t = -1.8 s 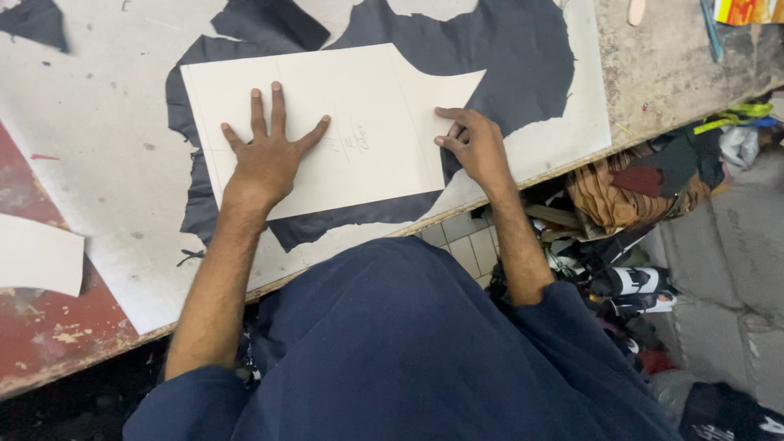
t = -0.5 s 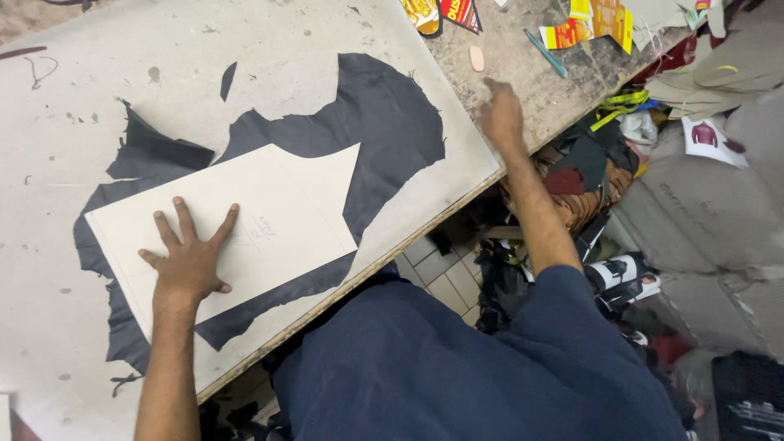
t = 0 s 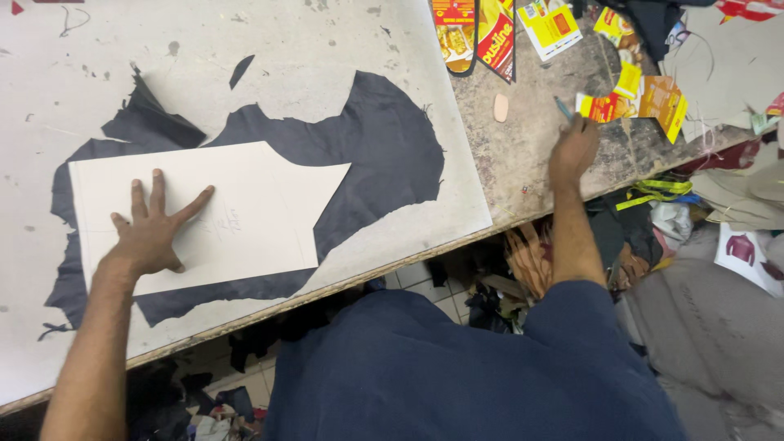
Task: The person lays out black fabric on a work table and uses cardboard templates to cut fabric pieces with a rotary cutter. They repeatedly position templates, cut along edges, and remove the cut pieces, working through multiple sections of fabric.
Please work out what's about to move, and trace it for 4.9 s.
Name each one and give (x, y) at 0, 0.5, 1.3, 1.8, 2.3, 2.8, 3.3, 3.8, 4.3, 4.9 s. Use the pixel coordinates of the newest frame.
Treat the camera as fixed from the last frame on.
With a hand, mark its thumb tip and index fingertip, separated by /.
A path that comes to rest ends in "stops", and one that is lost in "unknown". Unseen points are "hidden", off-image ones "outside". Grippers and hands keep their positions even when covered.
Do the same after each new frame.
teal cutter knife: (566, 113) (543, 142) (94, 155) (97, 157) (253, 144) (282, 138) (293, 155) (340, 163) (366, 160) (370, 205)
left hand: (184, 272)/(212, 192) (179, 261)/(210, 182) (196, 262)/(204, 173) (196, 276)/(197, 176) (186, 273)/(187, 175) (184, 233)/(189, 159) (302, 189)/(251, 140) (299, 189)/(250, 142) (295, 188)/(274, 146) (324, 237)/(366, 170)
right hand: (560, 122)/(580, 101) (543, 142)/(546, 137) (107, 157)/(76, 149) (95, 163)/(69, 156) (255, 146)/(235, 140) (289, 142)/(279, 137) (292, 161)/(286, 147) (344, 166)/(337, 162) (374, 163)/(363, 158) (365, 184)/(370, 175)

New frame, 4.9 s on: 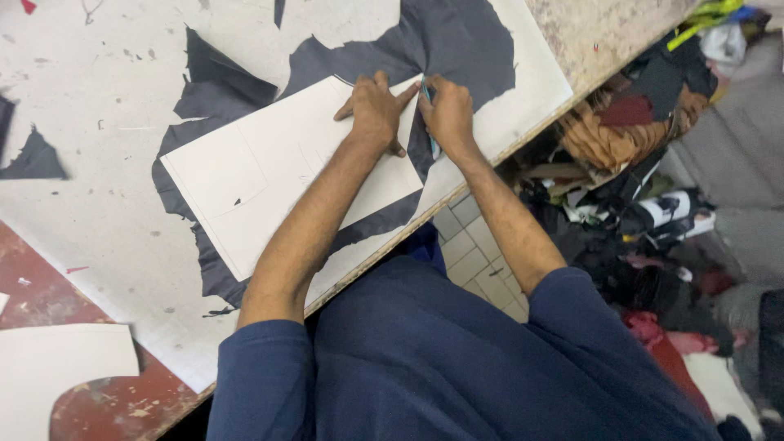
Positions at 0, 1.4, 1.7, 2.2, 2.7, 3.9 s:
teal cutter knife: (430, 116) (305, 250) (257, 263) (327, 223) (451, 190) (258, 252)
left hand: (395, 164)/(415, 80) (247, 234)/(277, 192) (252, 231)/(290, 188) (235, 226)/(294, 196) (222, 244)/(286, 194) (253, 122)/(272, 111)
right hand: (421, 94)/(423, 83) (315, 248)/(301, 245) (264, 263)/(254, 260) (338, 225)/(317, 223) (432, 192)/(416, 184) (247, 250)/(242, 236)

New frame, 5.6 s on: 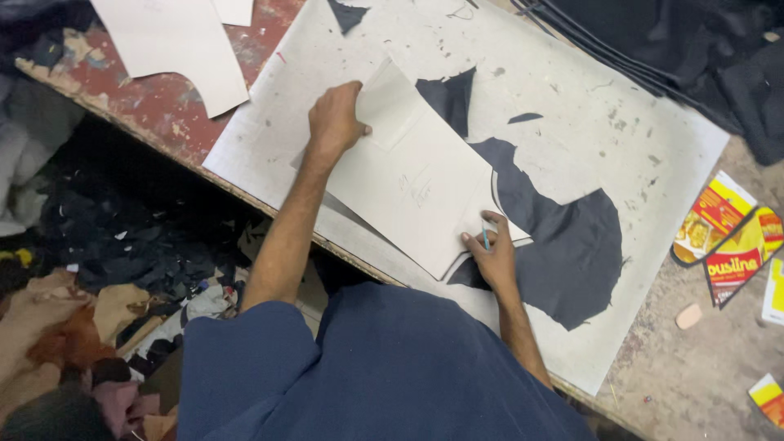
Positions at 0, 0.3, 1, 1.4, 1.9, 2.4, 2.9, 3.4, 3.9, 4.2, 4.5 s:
large cardboard template: (410, 172) (374, 154) (286, 113) stops
teal cutter knife: (486, 239) (505, 244) (444, 275) (474, 303) (622, 376) (710, 295) (716, 282) outside (534, 337) (540, 317) (542, 317)
small Mousline cardboard template: (744, 255) (744, 255) (744, 255) (744, 255) (744, 255) (744, 255) (753, 250) outside (598, 273) (589, 269) (591, 271)
irregular black fabric sheet: (557, 245) (557, 245) (557, 245) (557, 245) (551, 257) (568, 255) (549, 251) (544, 229) stops
right hand: (464, 237)/(486, 215) (481, 245)/(500, 224) (432, 270)/(444, 257) (470, 310)/(481, 296) (616, 371)/(628, 362) (692, 291)/(718, 298) (685, 275)/(725, 284) outside (535, 338)/(543, 314) (543, 326)/(543, 298) (541, 323)/(546, 295)

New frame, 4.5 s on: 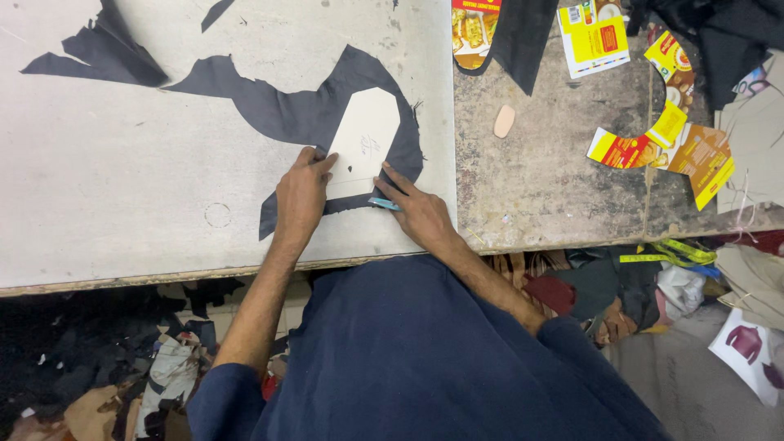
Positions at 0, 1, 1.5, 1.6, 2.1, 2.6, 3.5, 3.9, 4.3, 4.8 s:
teal cutter knife: (385, 203) (394, 201) (393, 93) (377, 89) (391, 73) (385, 82) (417, 115) (418, 145) (390, 251) (368, 225)
small Mousline cardboard template: (364, 141) (348, 147) stops
left hand: (328, 178)/(333, 156) (331, 207)/(337, 196) (387, 151)/(400, 122) (384, 152)/(402, 118) (361, 144)/(390, 113) (363, 143)/(390, 112) (362, 183)/(405, 124) (369, 193)/(413, 133) (373, 198)/(415, 134) (377, 198)/(417, 133)
right hand: (389, 209)/(375, 181) (391, 206)/(387, 175) (403, 97)/(392, 84) (382, 88)/(372, 79) (401, 74)/(391, 70) (390, 88)/(386, 78) (416, 125)/(419, 117) (416, 154)/(422, 148) (386, 246)/(395, 238) (371, 236)/(370, 226)

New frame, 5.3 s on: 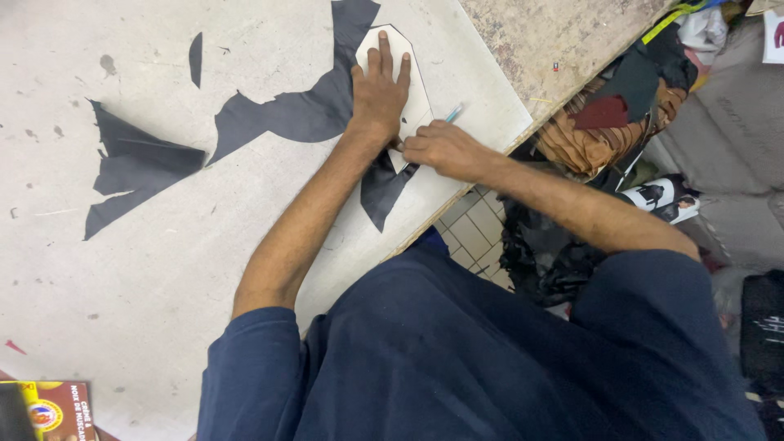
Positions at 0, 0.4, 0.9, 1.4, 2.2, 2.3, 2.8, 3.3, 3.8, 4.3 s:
teal cutter knife: (439, 126) (447, 125) (375, 74) (418, 213) (497, 58) stops
small pointed black fabric piece: hidden hidden hidden hidden (389, 98) (414, 85) (575, 18) outside outside outside
left hand: (393, 141)/(403, 53) (396, 100)/(402, 51) (376, 52)/(407, 31) (376, 47)/(406, 27) (323, 17)/outside outside outside outside outside outside
right hand: (428, 153)/(417, 156) (468, 126)/(460, 116) (367, 75)/(368, 58) (416, 218)/(415, 203) (400, 87)/(409, 86) (424, 69)/(432, 72) (576, 44)/(590, 15) outside outside outside

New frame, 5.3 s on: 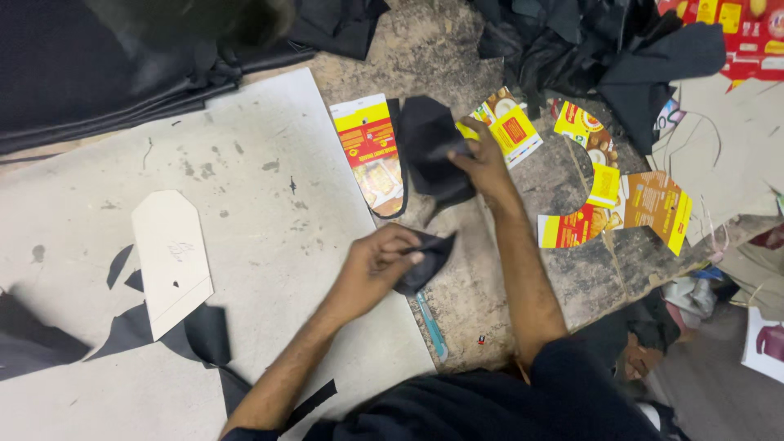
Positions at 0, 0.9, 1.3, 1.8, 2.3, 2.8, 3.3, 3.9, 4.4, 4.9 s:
small Mousline cardboard template: (173, 260) (173, 260) (173, 260) (145, 247) (166, 219) (189, 209) outside (219, 261) outside (531, 314)
irregular black fabric sheet: (198, 336) (198, 336) (198, 336) (211, 381) outside outside outside outside outside outside
small pointed black fabric piece: (436, 149) (434, 128) stops
small pointed black fabric piece: (423, 257) (342, 3) (313, 6) (306, 13) (306, 13) (306, 13) hidden hidden hidden hidden
triangular black fabric scrap: (31, 337) (31, 337) (31, 337) (31, 337) (31, 337) (31, 337) outside hidden hidden hidden
left hand: (414, 256)/(414, 243) (297, 283)/(288, 264) (215, 363)/(166, 362) (259, 359)/(243, 354) outside outside outside outside outside/(273, 440) (425, 432)/(432, 423)
right hand: (452, 152)/(470, 115) outside (272, 65)/outside (178, 278)/(133, 266) (112, 155)/(89, 137) (200, 196)/(186, 148) outside (240, 238)/(230, 207) (497, 436)/(509, 425) (545, 312)/(558, 294)

